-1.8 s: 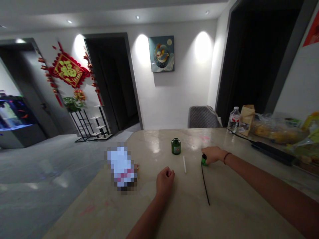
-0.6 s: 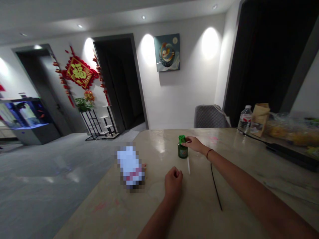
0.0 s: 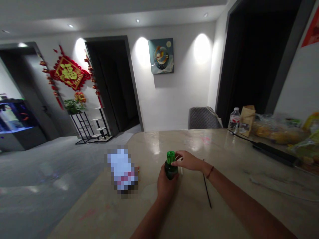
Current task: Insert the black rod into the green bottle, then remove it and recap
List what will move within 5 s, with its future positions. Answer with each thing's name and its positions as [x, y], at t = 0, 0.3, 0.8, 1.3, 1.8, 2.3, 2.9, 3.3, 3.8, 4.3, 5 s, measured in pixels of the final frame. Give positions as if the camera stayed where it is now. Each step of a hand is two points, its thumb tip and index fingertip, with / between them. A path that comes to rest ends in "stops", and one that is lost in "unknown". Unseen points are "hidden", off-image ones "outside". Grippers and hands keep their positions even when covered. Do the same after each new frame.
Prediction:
dark green glass bottle: [171, 171] [171, 171] [172, 171] [172, 170] [172, 170] [172, 170] [172, 170] [172, 170] [173, 170] [172, 170] [177, 159]
shiny green cap: [171, 157] [171, 157] [171, 157] [172, 158] [172, 158] [172, 158] [172, 158] [172, 158] [172, 158] [172, 158] [176, 148]
short white stick: [181, 170] [181, 170] [181, 170] [181, 170] [181, 170] [182, 166] [201, 163] [207, 172] [198, 163] [201, 164] [204, 165]
thin black rod: [206, 186] [206, 186] [206, 186] [206, 186] [206, 186] [206, 186] [206, 186] [206, 186] [206, 177] stops
left hand: [177, 175]/[170, 163] [177, 174]/[169, 162] [178, 174]/[169, 163] [178, 174]/[169, 162] [177, 174]/[169, 163] [178, 175]/[169, 164] [178, 175]/[169, 163] [178, 174]/[169, 163] [178, 174]/[169, 164] [178, 175]/[168, 163] [171, 176]/[171, 169]
right hand: [172, 165]/[172, 161] [170, 166]/[173, 159] [174, 153]/[172, 147] [180, 147]/[178, 148] [178, 152]/[176, 149] [182, 165]/[180, 163] [198, 162]/[197, 158] [206, 172]/[204, 170] [198, 161]/[198, 162] [198, 162]/[199, 162] [180, 161]/[181, 152]

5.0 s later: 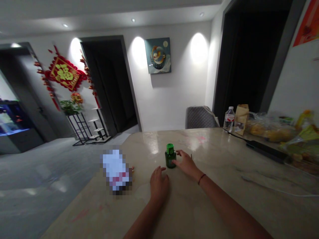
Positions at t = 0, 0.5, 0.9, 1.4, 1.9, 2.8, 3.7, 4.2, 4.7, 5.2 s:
dark green glass bottle: [170, 159] [171, 160] [171, 160] [171, 160] [171, 160] [171, 160] [170, 161] [170, 162] [175, 168] [179, 173]
shiny green cap: [170, 149] [170, 148] [170, 148] [170, 148] [170, 148] [170, 148] [169, 149] [170, 150] [175, 154] [178, 159]
left hand: [165, 176]/[165, 169] [169, 182]/[164, 187] [171, 176]/[164, 186] [166, 177]/[162, 184] [175, 178]/[167, 190] [157, 164]/[158, 183] [170, 177]/[172, 177] [171, 179]/[173, 180] stops
right hand: [174, 161]/[176, 151] [190, 153]/[191, 157] [192, 142]/[197, 152] [201, 139]/[203, 149] [184, 158]/[187, 165] [179, 159]/[186, 177] [170, 155]/[175, 147] [168, 155]/[171, 151] [173, 160]/[175, 153] [176, 166]/[178, 158]

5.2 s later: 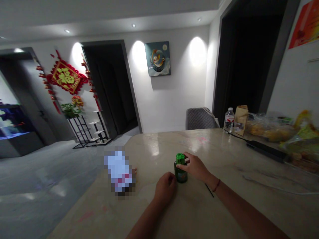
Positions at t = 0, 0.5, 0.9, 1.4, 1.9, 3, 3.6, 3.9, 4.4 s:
dark green glass bottle: [181, 173] [181, 179] [175, 180] [173, 178] [172, 175] [173, 175] [173, 173] [178, 166] [180, 162]
shiny green cap: [180, 159] [180, 164] [175, 167] [175, 166] [177, 165] [178, 165] [176, 161] [180, 156] [182, 153]
left hand: [173, 180]/[175, 181] [184, 189]/[176, 167] [183, 184]/[174, 164] [182, 180]/[176, 170] [178, 178]/[170, 166] [180, 178]/[172, 166] [180, 174]/[172, 165] [185, 167]/[177, 160] [186, 166]/[177, 157]
right hand: [178, 166]/[180, 158] [177, 172]/[182, 163] [171, 178]/[177, 167] [171, 170]/[177, 169] [177, 166]/[177, 161] [182, 173]/[171, 161] [175, 169]/[174, 153] [181, 163]/[178, 154] [184, 155]/[185, 149]

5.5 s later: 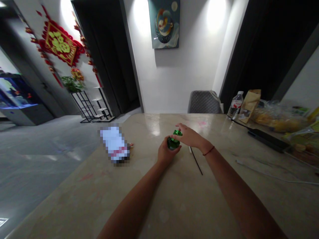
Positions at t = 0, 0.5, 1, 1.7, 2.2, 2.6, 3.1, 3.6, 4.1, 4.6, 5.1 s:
shiny green cap: [177, 135] [172, 130] [189, 135] [198, 141] [200, 141] stops
short white stick: [190, 149] [190, 149] [190, 149] [190, 149] [187, 143] [186, 141] [185, 137] [183, 125] [177, 135] stops
right hand: [173, 137]/[174, 127] [177, 137]/[177, 129] [191, 140]/[190, 132] [201, 147]/[198, 142] [189, 146]/[189, 143] unknown

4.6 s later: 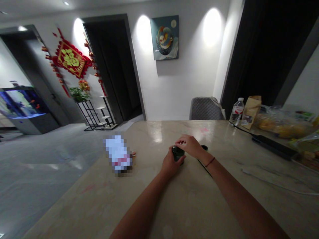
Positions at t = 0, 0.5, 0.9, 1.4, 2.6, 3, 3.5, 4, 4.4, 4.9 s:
thin black rod: [205, 170] [205, 170] [205, 170] [192, 147] [201, 123] [198, 123] [190, 130] [184, 136] [181, 134] [182, 134]
left hand: [184, 157]/[176, 147] [184, 156]/[176, 147] [184, 157]/[176, 147] [184, 156]/[175, 147] [184, 156]/[175, 147] [184, 156]/[175, 147] [184, 156]/[175, 146] [184, 156]/[176, 146] [184, 159]/[179, 149] [181, 167]/[177, 152]
right hand: [176, 144]/[175, 145] [177, 144]/[176, 144] [184, 139]/[184, 140] [191, 152]/[189, 151] [198, 123]/[199, 122] [194, 122]/[196, 122] [185, 131]/[187, 131] [181, 140]/[181, 138] [180, 148]/[179, 142] [181, 162]/[176, 150]

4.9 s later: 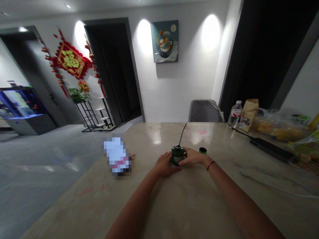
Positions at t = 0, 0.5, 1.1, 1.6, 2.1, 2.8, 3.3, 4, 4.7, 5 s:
dark green glass bottle: [177, 156] [176, 156] [175, 153] [174, 152] [174, 148] [174, 143] [174, 140] stops
thin black rod: [181, 136] [181, 136] [179, 133] [178, 132] [178, 130] [178, 127] [178, 124] stops
left hand: [180, 170]/[177, 154] [175, 166]/[176, 157] [174, 163]/[173, 155] [172, 160]/[168, 153] [167, 158]/[164, 154] stops
right hand: [180, 165]/[175, 152] [177, 165]/[176, 153] [177, 163]/[175, 152] [174, 162]/[176, 148] [174, 157]/[176, 146] unknown

